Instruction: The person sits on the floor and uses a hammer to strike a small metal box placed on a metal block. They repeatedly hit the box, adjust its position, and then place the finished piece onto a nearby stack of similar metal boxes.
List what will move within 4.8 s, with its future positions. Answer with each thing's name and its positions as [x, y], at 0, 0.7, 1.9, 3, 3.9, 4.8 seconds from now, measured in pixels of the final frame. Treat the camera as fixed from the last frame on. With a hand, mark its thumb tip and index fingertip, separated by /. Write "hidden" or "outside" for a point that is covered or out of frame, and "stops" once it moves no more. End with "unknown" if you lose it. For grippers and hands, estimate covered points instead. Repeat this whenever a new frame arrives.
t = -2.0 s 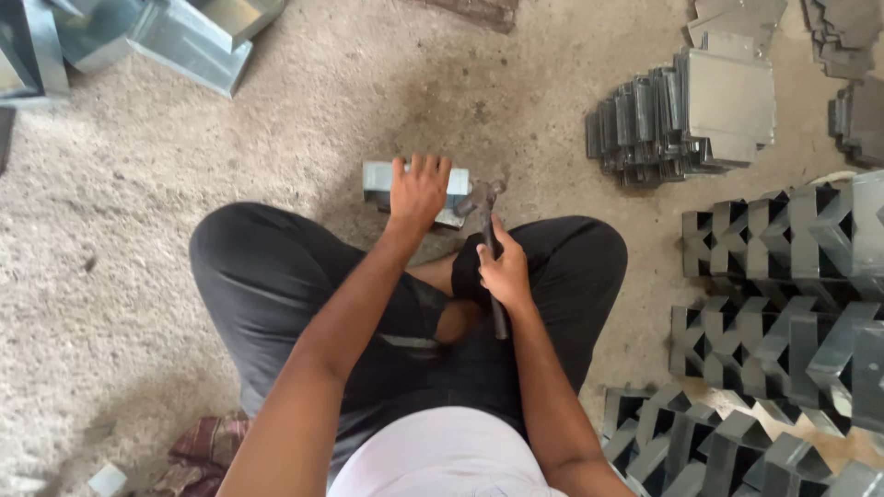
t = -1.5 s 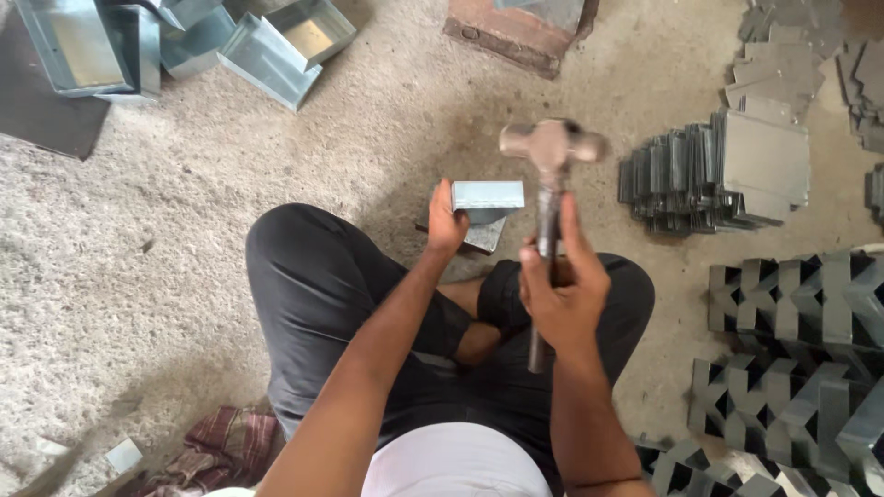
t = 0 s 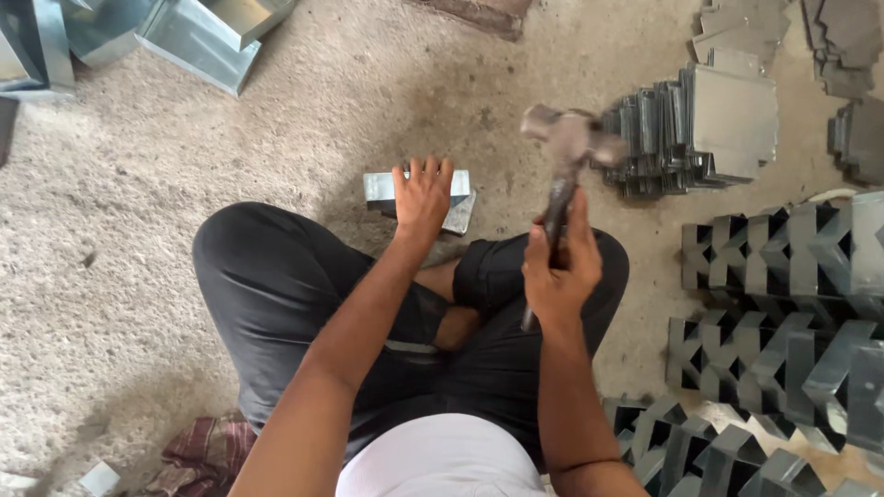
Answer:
ball-peen hammer: [562, 191] [507, 213] [500, 195] [491, 223] [425, 224] [496, 233]
small metal box: [416, 188] [415, 179] [451, 173] [408, 173] [447, 162] [400, 165]
left hand: [439, 178]/[441, 171] [427, 180]/[428, 160] [419, 187]/[418, 166] [434, 200]/[432, 188] [409, 179]/[414, 188] [436, 175]/[425, 176]
right hand: [536, 232]/[575, 195] [492, 236]/[511, 201] [494, 223]/[510, 181] [481, 236]/[499, 207] [455, 257]/[455, 222] [482, 260]/[503, 225]

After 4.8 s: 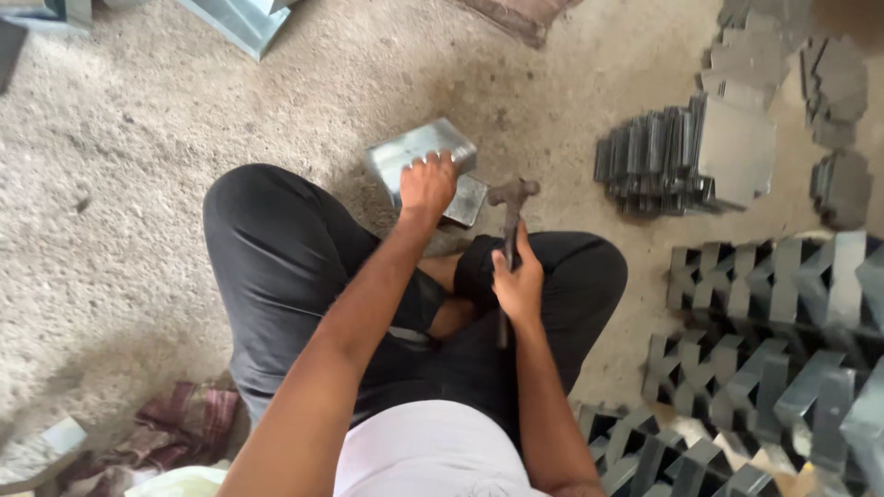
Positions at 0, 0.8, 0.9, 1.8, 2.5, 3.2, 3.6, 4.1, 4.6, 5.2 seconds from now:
ball-peen hammer: [511, 232] [490, 206] [497, 204] [473, 237] [501, 256] stops
small metal box: [420, 156] [433, 219] [430, 216] hidden hidden hidden hidden hidden hidden hidden
pair of metal boxes: hidden hidden hidden outside outside outside [805, 409] [619, 304] [629, 344] [629, 344]
left hand: [455, 170]/[443, 170] [462, 199]/[437, 142] [459, 198]/[432, 142] unknown
right hand: [494, 257]/[517, 225] [480, 229]/[495, 198] [485, 230]/[503, 202] [450, 255]/[463, 231] outside outside [779, 437]/[791, 439] [609, 305]/[613, 305] [663, 340]/[674, 336] outside

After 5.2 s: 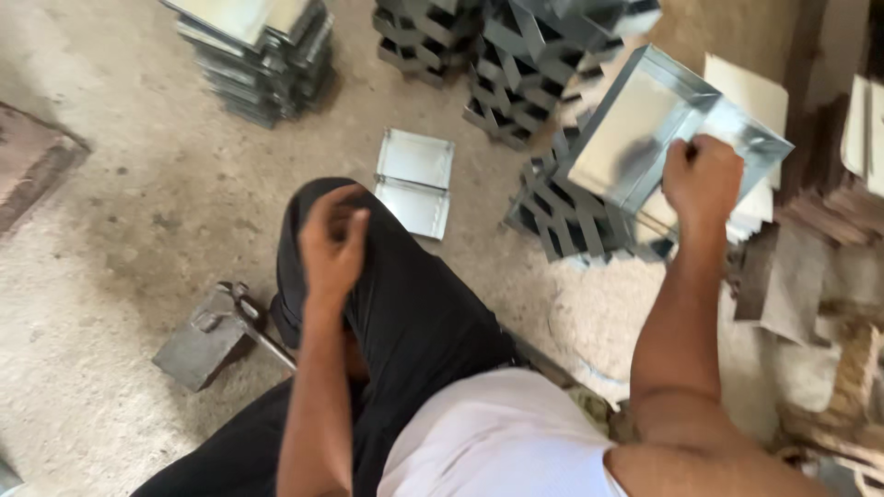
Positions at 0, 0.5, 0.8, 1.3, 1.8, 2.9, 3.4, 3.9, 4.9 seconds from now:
pair of metal boxes: [680, 145] [443, 114] [412, 140] [429, 140] [429, 140] [429, 140] hidden hidden hidden
pair of metal boxes: hidden [651, 128] [651, 128] [651, 128] [623, 103] [428, 148] [428, 148] [428, 148] hidden
pair of metal boxes: hidden hidden hidden hidden hidden [646, 164] [563, 102] [443, 143] [434, 144]
pair of metal boxes: hidden hidden hidden hidden hidden hidden [649, 166] [649, 166] [523, 124]
left hand: [357, 210]/[348, 190] [321, 148]/[320, 127] [341, 140]/[325, 121] [376, 155]/[374, 144] [345, 141]/[357, 129] [336, 170]/[358, 158] [372, 183]/[390, 175] [371, 187]/[387, 181] [377, 184]/[397, 178]
right hand: [678, 136]/[681, 156] [440, 115]/[448, 114] [407, 153]/[408, 147] [621, 140]/[612, 101] [632, 123]/[637, 128] [648, 132]/[686, 144] [560, 109]/[576, 118] [444, 144]/[458, 142] [543, 124]/[563, 125]

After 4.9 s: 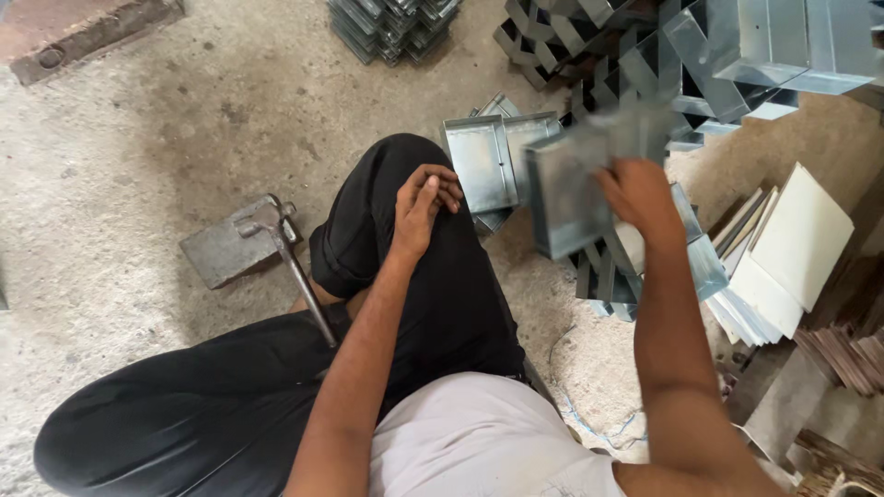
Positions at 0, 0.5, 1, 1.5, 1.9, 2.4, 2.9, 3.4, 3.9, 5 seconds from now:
pair of metal boxes: [597, 173] [504, 130] [520, 135] hidden hidden hidden hidden hidden hidden hidden
pair of metal boxes: [691, 251] [691, 251] [664, 231] [550, 129] [538, 143] [538, 143] [538, 143] hidden hidden hidden
pair of metal boxes: hidden hidden hidden [660, 244] [660, 244] [664, 247] [626, 151] [548, 116] [548, 116] hidden
pair of metal boxes: hidden hidden hidden hidden hidden hidden [634, 250] [634, 250] [645, 236] [552, 113]
left hand: [432, 177]/[452, 179] [424, 181]/[441, 180] [434, 186]/[452, 185] [444, 182]/[459, 183] [444, 189]/[459, 189] [455, 192]/[468, 191] [462, 187]/[475, 188] [451, 189]/[462, 187] [458, 187]/[470, 184] [436, 195]/[453, 190]
right hand: [599, 177]/[615, 184] [545, 141]/[561, 151] [651, 233]/[651, 248] [537, 132]/[549, 138] [657, 188]/[665, 215] [659, 236]/[658, 249] [634, 155]/[655, 165] [658, 124]/[662, 138] [646, 239]/[645, 248] [690, 184]/[668, 219]

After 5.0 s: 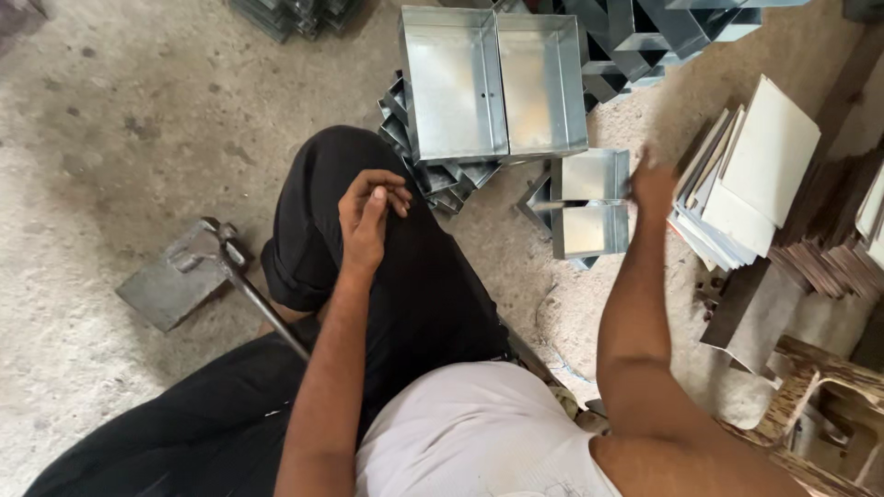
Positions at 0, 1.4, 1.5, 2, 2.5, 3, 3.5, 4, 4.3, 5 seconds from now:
ball-peen hammer: [245, 286] [245, 286] [245, 286] [245, 286] [245, 286] [245, 286] [245, 286] [245, 286] [294, 249] [260, 199]
small metal box: hidden [552, 193] [552, 193] [575, 191] [664, 179] [542, 16] [528, 41] [211, 228] [243, 227] [261, 236]
small metal box: hidden [582, 226] [582, 226] [606, 226] [763, 159] [629, 28] [643, 88] stops
left hand: [380, 187]/[399, 180] [372, 177]/[391, 171] [374, 178]/[395, 172] [406, 177]/[423, 173] [409, 179]/[427, 175] [346, 249]/[356, 230] [217, 245]/[234, 234] [198, 254]/[181, 251] [192, 249]/[173, 229] [229, 224]/[234, 189]
right hand: [649, 140]/[630, 178] [656, 88]/[647, 114] [675, 128]/[672, 152] [586, 195]/[596, 202] [708, 160]/[723, 152] outside/[622, 17] [550, 57]/[558, 45] [227, 295]/[212, 286] [295, 260]/[277, 231] [286, 207]/[252, 165]

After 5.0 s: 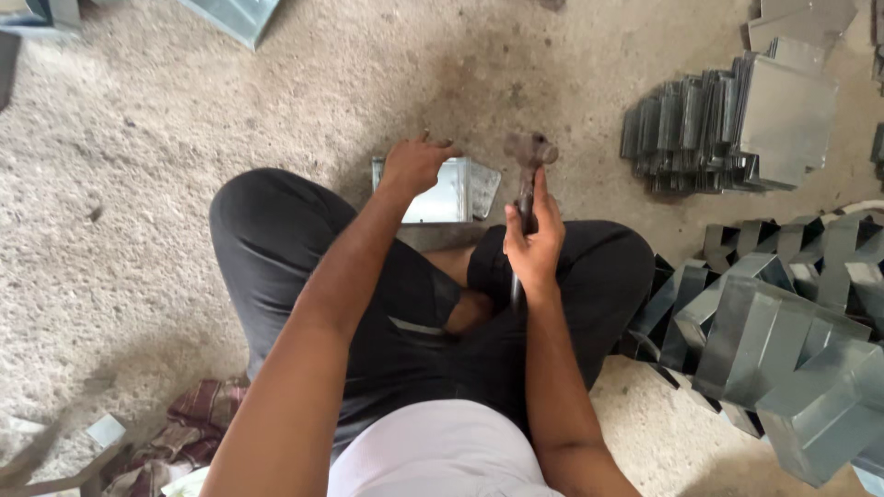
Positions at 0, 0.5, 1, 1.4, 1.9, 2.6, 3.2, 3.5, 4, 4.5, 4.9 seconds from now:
ball-peen hammer: [525, 196] [493, 218] [573, 183] [542, 178] [532, 243] [481, 178] [490, 175] [587, 167] [534, 186] [520, 178] [537, 197]
small metal box: [421, 191] [430, 197] [442, 161] [438, 165] [457, 156] [493, 153] [504, 155] [450, 165] [445, 177] [443, 164] [499, 161]
left hand: [431, 167]/[459, 156] [436, 168]/[461, 158] [466, 163]/[466, 154] [463, 161]/[461, 157] [456, 160]/[456, 139] [461, 163]/[454, 133] [467, 170]/[465, 145] [473, 166]/[474, 155] [467, 162]/[469, 156] [465, 159]/[467, 154] [465, 172]/[450, 130]
right hand: [507, 211]/[537, 176] [491, 222]/[502, 185] [546, 208]/[583, 180] [524, 199]/[548, 160] [520, 247]/[545, 213] [476, 183]/[488, 131] [491, 194]/[504, 149] [563, 198]/[602, 157] [525, 196]/[546, 160] [517, 197]/[536, 162] [528, 224]/[564, 171]

